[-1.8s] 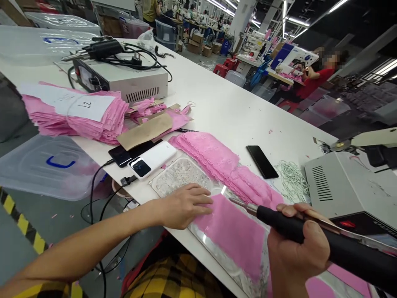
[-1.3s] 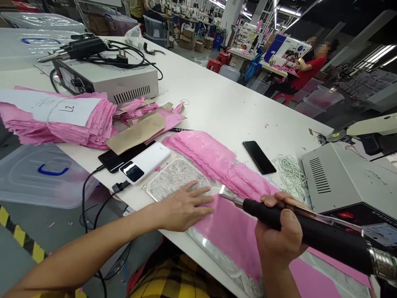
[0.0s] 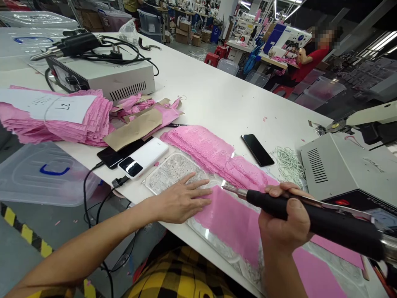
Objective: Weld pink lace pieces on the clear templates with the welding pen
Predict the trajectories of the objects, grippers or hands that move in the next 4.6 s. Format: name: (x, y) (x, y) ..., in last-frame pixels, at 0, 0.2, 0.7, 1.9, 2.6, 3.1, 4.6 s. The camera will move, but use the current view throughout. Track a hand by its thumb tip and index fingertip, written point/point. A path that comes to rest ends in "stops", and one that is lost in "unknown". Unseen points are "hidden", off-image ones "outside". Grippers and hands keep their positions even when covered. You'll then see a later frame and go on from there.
black welding pen with metal tip: (313, 219) (365, 250) outside outside outside outside (390, 272)
left hand: (202, 209)/(211, 203) (199, 211)/(211, 206) (263, 269)/(268, 254) (263, 277)/(266, 259) (246, 293)/(251, 273) (244, 295)/(252, 274) (209, 224)/(222, 213)
right hand: (290, 201)/(292, 195) (343, 232)/(340, 220) (380, 274)/(379, 259) (366, 261)/(370, 253) outside/(384, 280) outside/(390, 297) (356, 249)/(356, 238)

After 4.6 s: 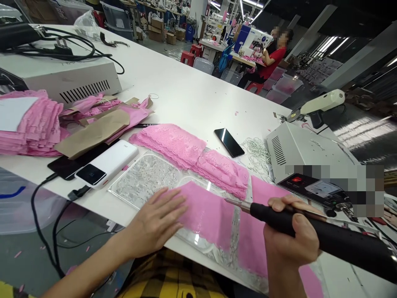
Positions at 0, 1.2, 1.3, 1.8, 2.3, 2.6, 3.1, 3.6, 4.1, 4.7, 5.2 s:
black welding pen with metal tip: (316, 233) (286, 210) (279, 207) (267, 202) (242, 194) (238, 193) (226, 197) (218, 200) (205, 205) (295, 229) (387, 267)
left hand: (180, 222)/(191, 209) (167, 217)/(176, 204) (165, 218)/(175, 204) (164, 219)/(172, 205) (153, 225)/(161, 210) (154, 225)/(161, 210) (152, 227)/(158, 212) (145, 231)/(154, 217) (146, 232)/(155, 220) (149, 226)/(164, 218) (255, 252)/(257, 240)
right hand: (295, 219)/(295, 210) (264, 197)/(265, 191) (258, 194)/(259, 189) (251, 193)/(252, 190) (226, 183)/(227, 178) (221, 183)/(223, 178) (212, 188)/(214, 183) (207, 190)/(210, 184) (194, 197)/(196, 191) (288, 219)/(282, 204) (359, 246)/(350, 231)

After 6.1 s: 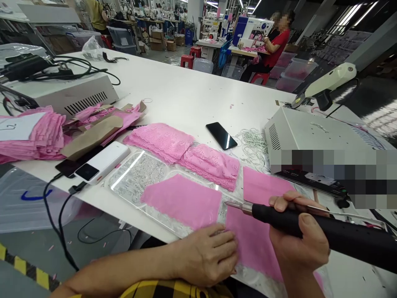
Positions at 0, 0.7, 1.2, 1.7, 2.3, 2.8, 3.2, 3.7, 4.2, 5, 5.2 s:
black welding pen with metal tip: (319, 231) (302, 223) (296, 223) (322, 231) (321, 229) (321, 228) (324, 239) (321, 238) (316, 245) outside (393, 268)
left hand: (237, 270)/(234, 257) (237, 274)/(232, 257) (237, 276)/(232, 257) (239, 280)/(241, 255) (239, 281)/(240, 256) (240, 283)/(240, 258) (239, 285)/(238, 264) (238, 288)/(238, 265) (236, 294)/(231, 274) (242, 237)/(243, 221) (240, 233)/(241, 218)
right hand: (300, 215)/(298, 204) (284, 211)/(284, 201) (283, 213)/(282, 202) (307, 221)/(306, 209) (301, 215)/(302, 207) (297, 212)/(298, 207) (314, 230)/(309, 217) (303, 227)/(300, 219) (308, 239)/(296, 225) (382, 257)/(376, 241) (358, 248)/(357, 235)

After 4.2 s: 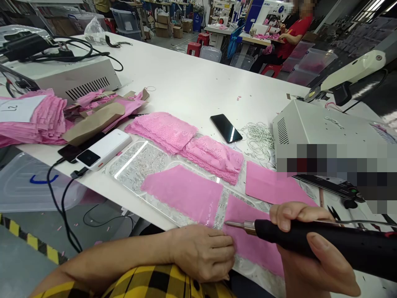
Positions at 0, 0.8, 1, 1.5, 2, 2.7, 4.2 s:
black welding pen with metal tip: (323, 243) outside outside (386, 262) outside outside outside
left hand: (231, 283)/(227, 263) (241, 230)/(243, 215) (239, 226)/(241, 211) (239, 227)/(240, 211) (237, 226)/(241, 210) (234, 223)/(242, 211) (237, 222)/(243, 210)
right hand: (314, 236)/(302, 221) (392, 260)/(387, 243) (367, 249)/(367, 236) (353, 242)/(356, 231) (359, 242)/(360, 232) (396, 263)/(396, 253) outside

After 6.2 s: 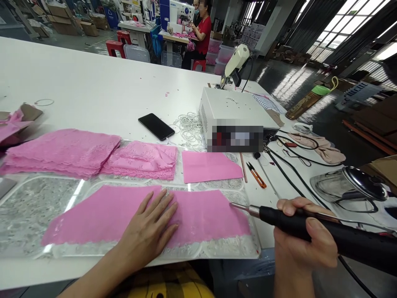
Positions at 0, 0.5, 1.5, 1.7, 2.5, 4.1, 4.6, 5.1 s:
black welding pen with metal tip: (323, 233) (315, 224) (348, 257) (346, 254) (359, 263) (271, 223) stops
pink lace piece: (205, 216) (205, 216) (205, 216) (205, 216) (205, 216) (205, 216) (198, 220) (128, 220)
left hand: (173, 220)/(180, 205) (173, 220)/(179, 205) (173, 220)/(179, 204) (173, 220)/(179, 204) (173, 220)/(180, 204) (269, 268)/(251, 259) (233, 201)/(236, 205) (61, 212)/(71, 206)
right hand: (307, 222)/(306, 212) (294, 211)/(294, 203) (342, 248)/(341, 236) (337, 245)/(336, 234) (348, 251)/(345, 240) unknown

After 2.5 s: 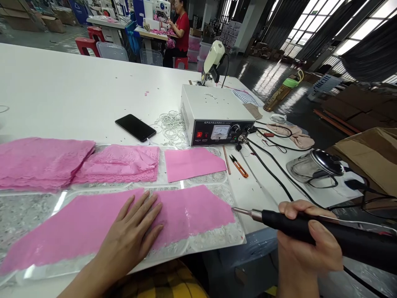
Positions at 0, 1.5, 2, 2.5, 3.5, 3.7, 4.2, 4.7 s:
black welding pen with metal tip: (323, 233) (253, 210) (253, 210) (253, 210) hidden hidden hidden hidden
pink lace piece: (69, 228) (69, 228) (69, 228) (69, 228) (69, 228) (70, 252) (35, 165) (19, 177)
pink lace piece: (190, 213) (190, 213) (184, 218) (108, 229) (78, 250) (86, 239) (23, 163) (22, 173)
left hand: (158, 223)/(164, 205) (252, 252)/(237, 247) (216, 194)/(219, 198) (21, 234)/(34, 226) outside/(15, 266) (5, 279)/(25, 273) outside outside/(12, 175)

